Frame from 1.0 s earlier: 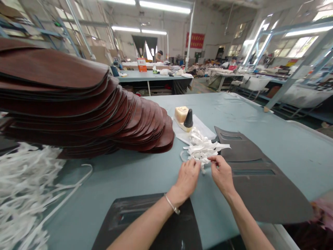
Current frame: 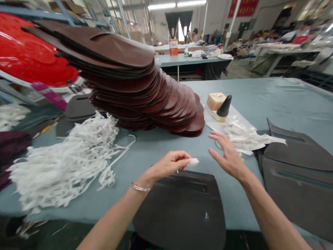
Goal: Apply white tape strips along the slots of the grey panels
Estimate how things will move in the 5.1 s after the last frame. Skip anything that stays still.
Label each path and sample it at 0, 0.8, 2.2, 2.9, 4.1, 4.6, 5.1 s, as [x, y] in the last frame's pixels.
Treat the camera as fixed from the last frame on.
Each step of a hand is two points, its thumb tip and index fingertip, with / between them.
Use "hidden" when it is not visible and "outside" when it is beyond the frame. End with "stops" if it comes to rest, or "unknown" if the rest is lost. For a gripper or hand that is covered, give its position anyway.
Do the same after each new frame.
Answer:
grey slotted panel: [180, 208] [180, 208] [180, 208] [180, 208] [180, 208] [180, 208] [189, 185]
white tape strip: [193, 162] [154, 181] [175, 170] [179, 170] hidden hidden [186, 176]
left hand: [190, 160]/[190, 164] [167, 180]/[168, 186] [151, 169]/[150, 173] [152, 170]/[150, 174] unknown
right hand: [213, 151]/[210, 140] [175, 182]/[174, 187] [209, 178]/[212, 184] [212, 179]/[213, 183] unknown

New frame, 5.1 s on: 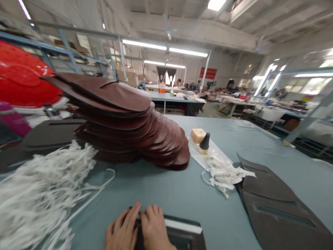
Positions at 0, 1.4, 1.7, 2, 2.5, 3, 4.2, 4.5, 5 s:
grey slotted panel: [180, 237] outside outside outside stops
white tape strip: [180, 225] [166, 231] [159, 216] stops
white tape strip: [94, 198] [94, 198] [94, 198] [115, 185] [121, 209] outside [156, 235] [156, 234] [160, 234]
left hand: [133, 227]/[141, 209] [133, 231]/[140, 216] [98, 201]/[102, 188] [109, 191]/[113, 190] [92, 205]/[98, 204] outside [119, 237]/[121, 240] [121, 236]/[121, 240] outside/[136, 229]

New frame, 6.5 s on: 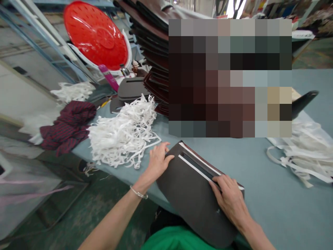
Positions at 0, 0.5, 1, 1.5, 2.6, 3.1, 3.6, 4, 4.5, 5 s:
grey slotted panel: [198, 194] [200, 195] [196, 195] [202, 195] [198, 180] [201, 188] stops
white tape strip: [195, 168] [206, 179] [193, 168] [211, 178] [197, 196] stops
white tape strip: hidden hidden hidden hidden hidden [154, 144] [160, 157] [200, 143] [187, 166] [198, 175]
left hand: [173, 158]/[171, 147] [177, 165]/[178, 158] [179, 167]/[187, 161] [183, 169]/[188, 162] [190, 170]/[190, 161] [153, 151]/[154, 152] [154, 154]/[155, 155] [152, 147]/[152, 143] [183, 161]/[184, 164] [177, 166]/[178, 168]
right hand: [212, 183]/[213, 183] [186, 162]/[183, 160] [209, 186]/[203, 178] [229, 203]/[222, 195] [202, 210]/[197, 205] [174, 165]/[173, 166] [170, 153]/[171, 158] [200, 143]/[202, 150] [193, 166]/[194, 169] [219, 181]/[219, 185]

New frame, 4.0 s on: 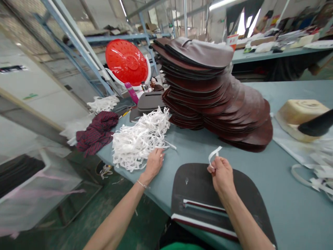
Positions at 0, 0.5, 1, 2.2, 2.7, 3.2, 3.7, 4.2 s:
grey slotted panel: [219, 203] [219, 203] [219, 203] [219, 203] [219, 203] [219, 203] [219, 203] [216, 173]
white tape strip: [213, 154] [200, 176] [211, 187] [209, 200] [209, 199] [210, 199] [209, 187] [209, 187]
left hand: [165, 155]/[166, 151] [196, 170]/[197, 174] [189, 175]/[190, 178] [179, 187]/[179, 190] [179, 187]/[180, 188] [186, 207]/[191, 193] [189, 192]/[197, 183] [194, 186]/[196, 177]
right hand: [213, 154]/[215, 161] [207, 176]/[207, 180] [234, 197]/[235, 202] [240, 213]/[245, 220] [241, 212]/[245, 220] [244, 213]/[245, 220] [231, 204]/[225, 196] [228, 192]/[228, 196]

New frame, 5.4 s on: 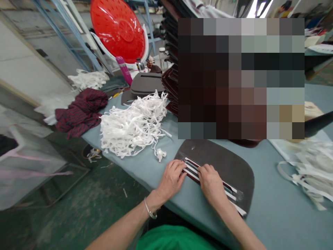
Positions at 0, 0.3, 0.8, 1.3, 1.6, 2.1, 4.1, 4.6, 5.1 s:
white tape strip: [194, 171] [215, 186] [209, 183] [212, 184] [214, 186] [204, 179] hidden hidden hidden
left hand: [185, 173]/[189, 166] [185, 173]/[191, 165] [186, 174]/[192, 167] [187, 174]/[191, 168] [197, 180]/[203, 175] [226, 209]/[231, 199] outside/[263, 248] unknown
right hand: [200, 172]/[198, 174] [190, 172]/[187, 167] [238, 212]/[229, 201] [245, 210]/[236, 198] [239, 206]/[233, 196] [241, 210]/[234, 202] unknown

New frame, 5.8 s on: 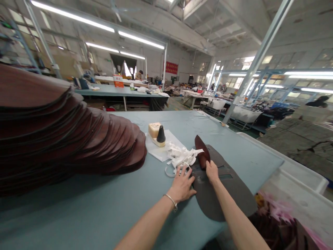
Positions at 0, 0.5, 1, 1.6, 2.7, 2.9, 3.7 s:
grey slotted panel: [203, 151] [277, 143] outside outside outside outside outside
left hand: [197, 191]/[195, 178] [196, 196]/[197, 188] outside outside outside outside outside
right hand: [206, 159]/[208, 159] [282, 149]/[283, 147] outside [137, 232]/[138, 227] [135, 247]/[139, 226] [136, 238]/[140, 223] [132, 231]/[136, 221]

